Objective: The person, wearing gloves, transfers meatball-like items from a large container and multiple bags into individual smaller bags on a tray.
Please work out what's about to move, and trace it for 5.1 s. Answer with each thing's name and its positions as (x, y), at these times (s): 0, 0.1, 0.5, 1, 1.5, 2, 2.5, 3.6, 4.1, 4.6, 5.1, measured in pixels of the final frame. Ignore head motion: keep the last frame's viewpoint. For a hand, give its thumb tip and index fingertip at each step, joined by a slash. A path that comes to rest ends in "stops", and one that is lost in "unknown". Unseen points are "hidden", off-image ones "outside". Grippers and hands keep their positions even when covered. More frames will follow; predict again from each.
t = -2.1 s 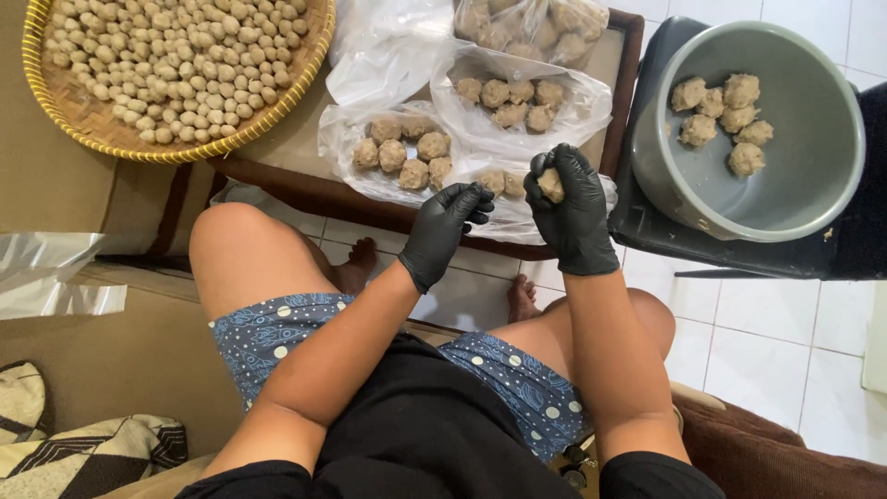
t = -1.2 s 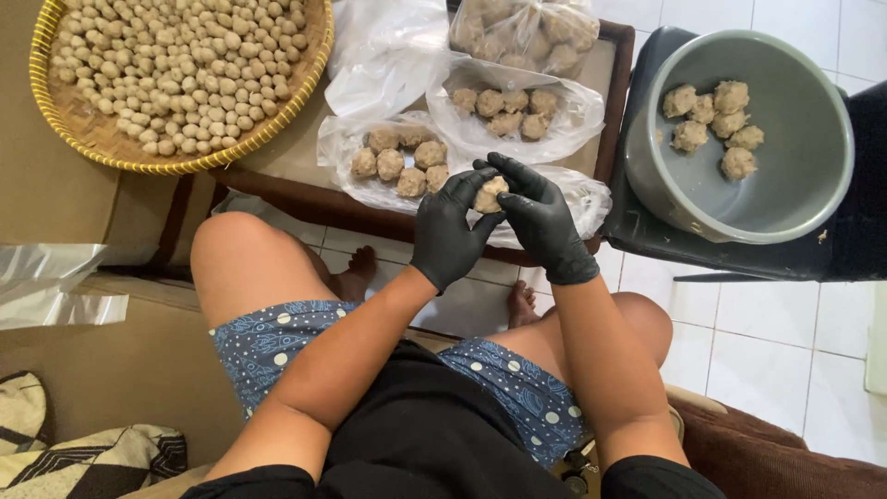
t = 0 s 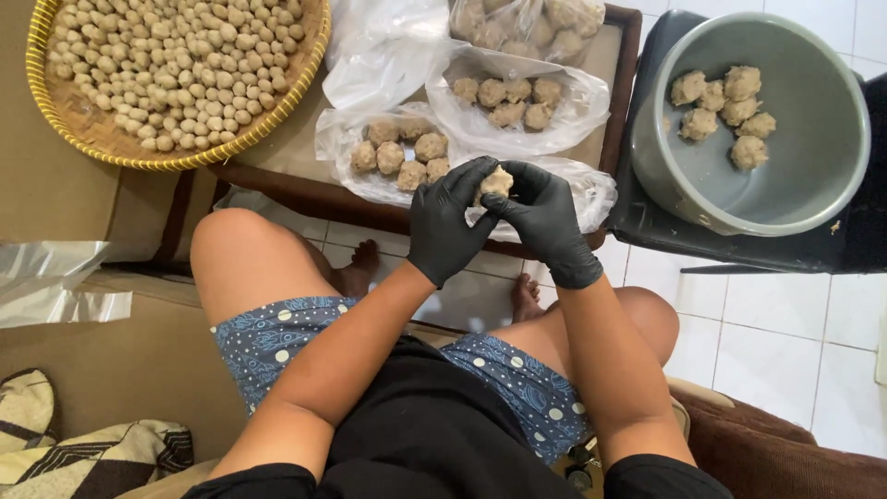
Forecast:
large beige meatball: (495, 183) (494, 183) (542, 182) (534, 203) (539, 183) (548, 182) stops
large beige meatball: hidden hidden hidden hidden hidden hidden hidden hidden (654, 152) (652, 98) (511, 176)
left hand: (498, 200)/(495, 159) (497, 200)/(495, 161) (495, 208)/(484, 166) (482, 221)/(474, 192) (481, 224)/(472, 200) (482, 221)/(477, 203) (494, 216)/(495, 198) (490, 215)/(489, 204) (498, 218)/(497, 207) (507, 219)/(509, 203) (490, 179)/(494, 168)
right hand: (478, 199)/(494, 163) (478, 199)/(493, 165) (523, 192)/(536, 170) (530, 213)/(539, 195) (542, 189)/(552, 166) (538, 169)/(552, 158) (715, 88)/(706, 94) (646, 141)/(645, 131) (645, 156)/(650, 142) (635, 113)/(670, 79) (493, 194)/(524, 156)

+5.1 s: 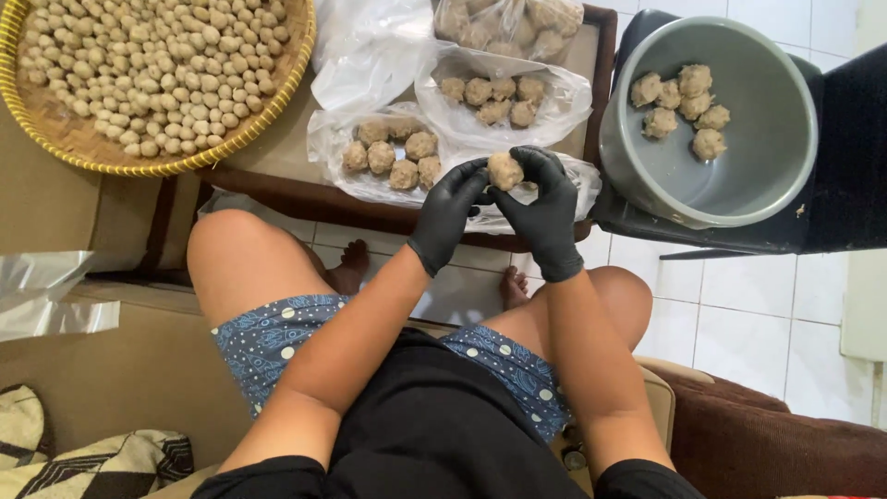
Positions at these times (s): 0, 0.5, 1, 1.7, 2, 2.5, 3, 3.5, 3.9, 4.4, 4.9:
large beige meatball: (504, 171) (483, 175) (482, 173) (498, 167) (482, 174) (478, 185) (480, 179) (484, 193) (481, 190) (527, 178) (505, 196)
left hand: (484, 174)/(487, 163) (484, 172)/(484, 167) (483, 190)/(470, 158) (488, 186)/(472, 148) (486, 182)/(482, 162) (487, 195)/(472, 161) (497, 203)/(484, 158) (495, 211)/(482, 163) (491, 204)/(482, 165) (481, 197)/(467, 165) (464, 194)/(450, 184)
right hand: (487, 188)/(516, 150) (478, 185)/(495, 155) (499, 171)/(498, 155) (501, 184)/(514, 151) (482, 193)/(497, 155) (479, 187)/(486, 161) (495, 182)/(483, 161) (480, 201)/(477, 162) (522, 169)/(495, 152) (511, 189)/(529, 160) (493, 214)/(503, 182)

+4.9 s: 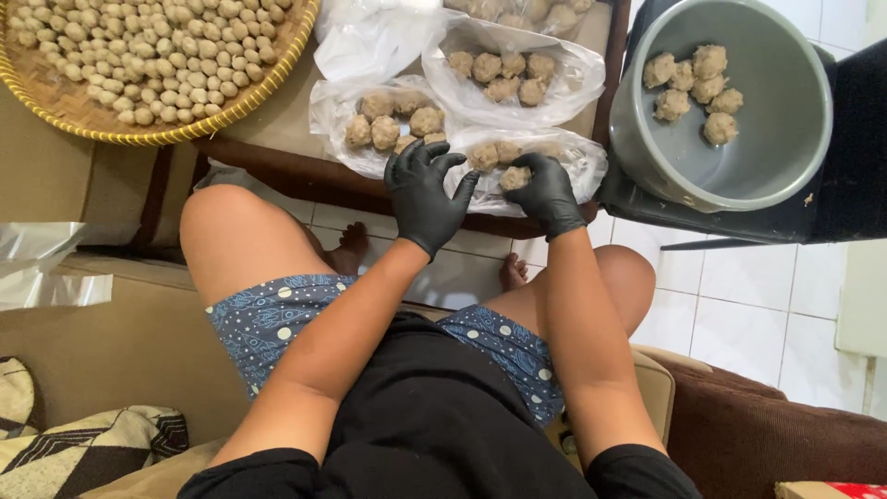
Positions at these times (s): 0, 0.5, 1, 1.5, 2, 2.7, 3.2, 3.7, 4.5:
large beige meatball: (719, 129) (719, 129) (719, 129) (715, 132) (701, 110) (492, 151) (480, 147) (485, 154) (489, 164)
left hand: (475, 172)/(462, 162) (473, 181)/(459, 170) (474, 173)/(467, 166) (477, 173)/(478, 168) (473, 169)/(475, 164) (480, 117)/(506, 116) (465, 121)/(489, 124) (494, 169)/(481, 127) (501, 178)/(489, 138)
right hand: (502, 196)/(513, 163) (514, 182)/(521, 169) (590, 108)/(592, 101) (699, 130)/(708, 117) (698, 110)/(705, 93) (498, 160)/(522, 116) (497, 170)/(514, 142) (495, 167)/(500, 140) (480, 180)/(482, 155)

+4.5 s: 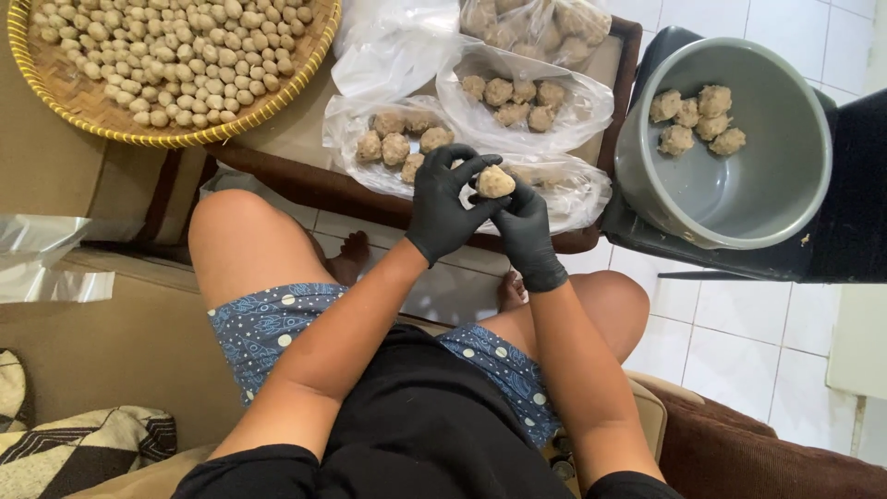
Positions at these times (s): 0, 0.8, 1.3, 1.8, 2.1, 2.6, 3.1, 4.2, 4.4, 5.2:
large beige meatball: (495, 183) (497, 176) (483, 165) (493, 182) (491, 180) (489, 181) (525, 125) (480, 116) stops
large beige meatball: (675, 140) (675, 140) (675, 140) (675, 140) (675, 140) (675, 140) (675, 140) (675, 140) (675, 140) (713, 95)
left hand: (507, 198)/(497, 158) (507, 189)/(502, 150) (469, 152)/(496, 160) (496, 199)/(492, 156) (494, 199)/(491, 152) (489, 200)/(481, 151) (482, 195)/(479, 164) (476, 201)/(482, 189) (483, 203)/(490, 191) (494, 197)/(504, 189)
right hand: (485, 197)/(489, 173) (507, 186)/(518, 163) (523, 186)/(520, 165) (514, 191)/(512, 166) (503, 187)/(507, 169) (486, 199)/(497, 167) (509, 143)/(535, 117) (689, 57)/(686, 56) (772, 70)/(773, 71) (688, 118)/(709, 80)

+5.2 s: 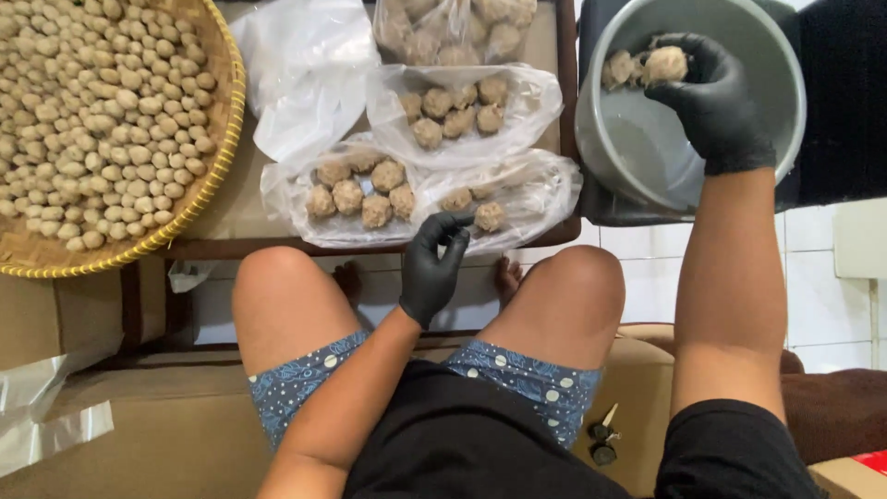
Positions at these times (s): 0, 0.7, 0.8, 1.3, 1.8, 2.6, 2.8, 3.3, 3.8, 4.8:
large beige meatball: (665, 65) (476, 193) (470, 196) (470, 212) stops
left hand: (463, 233)/(470, 221) (459, 235)/(449, 205) (467, 232)/(449, 195) (486, 227)/(462, 192) (488, 228)/(465, 196) (488, 239)/(475, 197) (486, 236)/(473, 195) (493, 235)/(477, 193) (489, 230)/(471, 199) (488, 227)/(468, 188)
right hand: (644, 93)/(657, 46) (477, 186)/(472, 181) (474, 188)/(468, 186) (468, 207)/(467, 195) (483, 206)/(478, 192) (477, 214)/(472, 203) (475, 217)/(471, 210) (480, 212)/(477, 205) (478, 217)/(468, 203) (509, 184)/(478, 222)

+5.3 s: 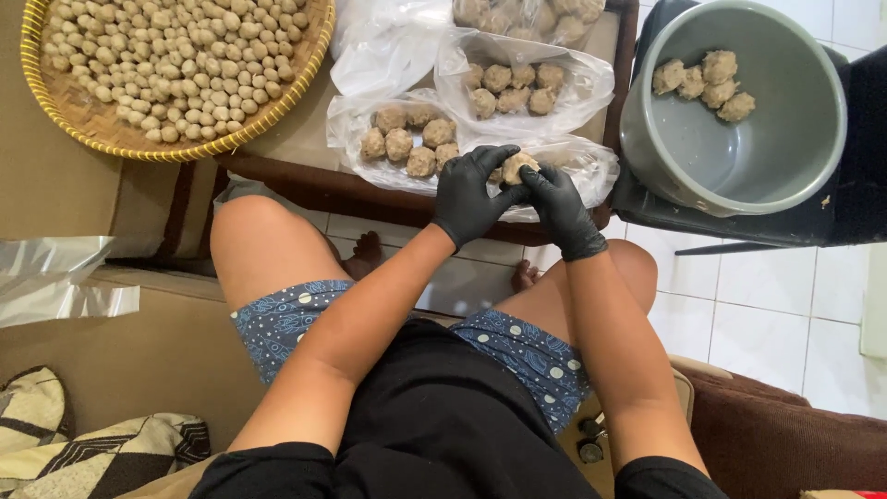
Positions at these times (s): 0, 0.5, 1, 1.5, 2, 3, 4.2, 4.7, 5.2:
large beige meatball: (518, 169) (522, 160) (515, 155) (520, 165) (531, 161) (559, 144) (540, 175) stops
left hand: (526, 185)/(517, 146) (523, 181)/(517, 144) (518, 150)/(515, 159) (514, 143)/(523, 173) (537, 160)/(534, 162) (491, 164)/(493, 151) (486, 177)/(487, 171) (517, 204)/(516, 188) (512, 198)/(519, 177)
right hand: (523, 163)/(516, 162) (523, 165)/(533, 162) (536, 160)/(534, 155) (502, 187)/(520, 148) (516, 177)/(538, 144) (554, 153)/(564, 126) (537, 180)/(549, 166) (534, 185)/(556, 168) (525, 194)/(541, 175)

